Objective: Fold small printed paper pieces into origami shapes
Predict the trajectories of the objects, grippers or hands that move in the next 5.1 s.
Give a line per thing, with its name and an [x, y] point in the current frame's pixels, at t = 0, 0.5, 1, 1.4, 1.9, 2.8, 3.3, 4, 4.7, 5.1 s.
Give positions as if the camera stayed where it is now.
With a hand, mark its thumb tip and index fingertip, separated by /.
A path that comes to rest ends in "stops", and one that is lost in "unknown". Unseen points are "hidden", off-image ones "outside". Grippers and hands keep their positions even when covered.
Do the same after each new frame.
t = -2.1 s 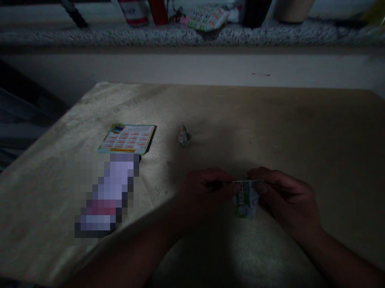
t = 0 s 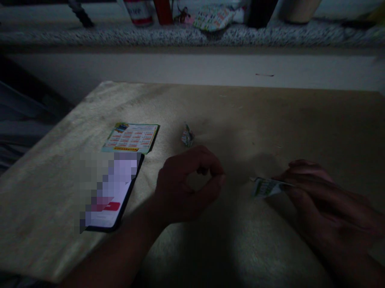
green and white printed paper: [267, 187] [256, 195] [250, 198] [243, 203] [230, 187] [237, 195] [257, 195] [251, 192] [251, 192] [264, 192]
left hand: [221, 179]/[222, 183] [243, 196]/[249, 195] [246, 196]/[247, 197] [247, 199]/[251, 199] [220, 167]/[226, 173] [236, 179]/[235, 181] [235, 192]/[245, 184] [244, 193]/[241, 195] [242, 191]/[237, 191] [245, 199]/[241, 202]
right hand: [280, 191]/[280, 188] [259, 198]/[256, 191] [263, 196]/[259, 196] [252, 200]/[252, 200] [246, 201]/[248, 207] [246, 192]/[242, 202] [265, 186]/[253, 179] [262, 192]/[265, 191] [260, 192]/[263, 186] [262, 191]/[265, 184]

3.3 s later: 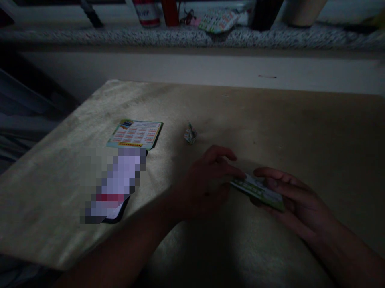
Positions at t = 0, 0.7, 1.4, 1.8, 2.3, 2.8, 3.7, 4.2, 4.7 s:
green and white printed paper: [257, 190] [252, 188] [252, 188] [265, 188] [262, 174] [251, 187] [253, 199] [246, 188] [250, 202]
left hand: [236, 187]/[246, 180] [245, 188]/[242, 190] [244, 186]/[238, 187] [246, 195]/[242, 198] [245, 194]/[241, 198] [242, 201]/[227, 210] [240, 211]/[243, 219] unknown
right hand: [266, 182]/[255, 176] [263, 188]/[266, 186] [260, 188]/[264, 183] [263, 187]/[266, 180] [254, 187]/[258, 194] [249, 193]/[252, 204] [248, 203]/[250, 207] [247, 200]/[250, 205] [269, 181]/[272, 179]

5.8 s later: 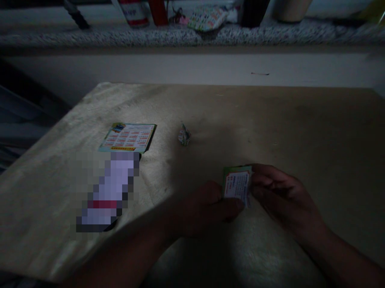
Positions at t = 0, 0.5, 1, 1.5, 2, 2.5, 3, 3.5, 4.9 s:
green and white printed paper: [237, 185] [247, 202] [244, 186] [246, 182] [240, 175] [238, 180] [239, 185] [238, 186] [240, 192]
left hand: [244, 204]/[227, 218] [250, 222]/[230, 234] [251, 204]/[238, 219] [226, 190]/[230, 166] [234, 183]/[231, 185] [237, 187]/[225, 194] [243, 195]/[222, 195] [245, 200]/[219, 197] [227, 185]/[227, 184]
right hand: [251, 191]/[248, 171] [263, 175]/[265, 171] [254, 182]/[254, 184] [256, 176]/[253, 173] [250, 181]/[252, 177] [244, 191]/[246, 176] [248, 189]/[248, 170] [247, 188]/[246, 173] [249, 183]/[248, 169]

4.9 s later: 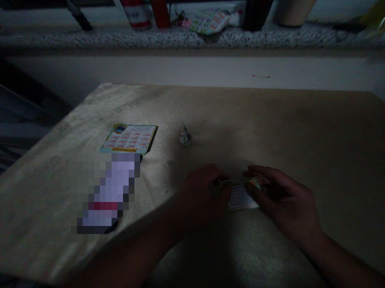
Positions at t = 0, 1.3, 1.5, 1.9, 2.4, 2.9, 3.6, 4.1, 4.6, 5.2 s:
green and white printed paper: [242, 194] [234, 172] [230, 174] [227, 178] stops
left hand: [228, 188]/[228, 187] [224, 192]/[235, 184] [216, 190]/[227, 187] [215, 199]/[222, 193] [222, 190]/[221, 186] [219, 180]/[215, 178] stops
right hand: [251, 185]/[249, 171] [240, 174]/[236, 173] [237, 178]/[230, 174] [234, 181]/[228, 172] [234, 185]/[231, 185] [234, 185]/[233, 187] [230, 189]/[231, 186] [229, 188]/[231, 186] [230, 188]/[221, 175] [229, 191]/[219, 178]

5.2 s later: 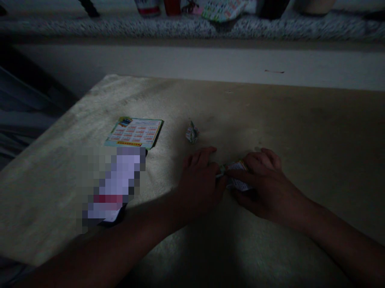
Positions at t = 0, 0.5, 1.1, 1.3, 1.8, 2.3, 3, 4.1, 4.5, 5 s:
green and white printed paper: [235, 176] [233, 174] [230, 175] [229, 175] [229, 175] [228, 175] [230, 176] [228, 177] [229, 177] [230, 184]
left hand: [225, 177]/[219, 178] [223, 186]/[227, 180] [225, 204]/[229, 192] [224, 205]/[230, 192] [227, 207]/[234, 196] [224, 205]/[234, 194] [222, 204]/[230, 192] [199, 182]/[202, 178] [216, 182]/[213, 164] [221, 184]/[223, 183]
right hand: [236, 191]/[226, 177] [238, 191]/[226, 178] [240, 191]/[225, 176] [241, 191]/[225, 176] [239, 192]/[225, 175] [237, 186]/[225, 173] [234, 190]/[226, 174] [235, 190]/[227, 174] [234, 189]/[227, 174] [241, 189]/[245, 168]

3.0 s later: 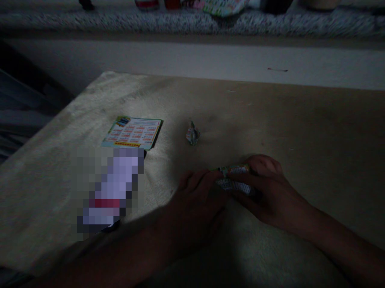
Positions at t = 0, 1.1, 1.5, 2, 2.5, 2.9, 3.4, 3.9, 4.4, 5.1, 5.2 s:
green and white printed paper: [232, 178] [230, 179] [231, 179] [232, 188] [244, 207] [239, 212] [240, 209] [237, 181] [234, 174] [231, 171] [231, 171]
left hand: [224, 208]/[231, 195] [200, 185]/[203, 180] [217, 185]/[215, 165] [223, 188]/[225, 187] [221, 197]/[233, 184] [231, 211]/[240, 203] [227, 209]/[232, 199] [227, 195]/[221, 203] [227, 184]/[212, 192] [226, 179]/[206, 183] [226, 179]/[206, 183]
right hand: [236, 193]/[227, 176] [237, 193]/[228, 177] [236, 192]/[229, 177] [244, 193]/[249, 172] [264, 196]/[254, 196] [258, 203]/[249, 210] [256, 203]/[251, 206] [248, 196]/[250, 200] [246, 187]/[247, 190] [244, 183]/[248, 191] [243, 182]/[248, 190]

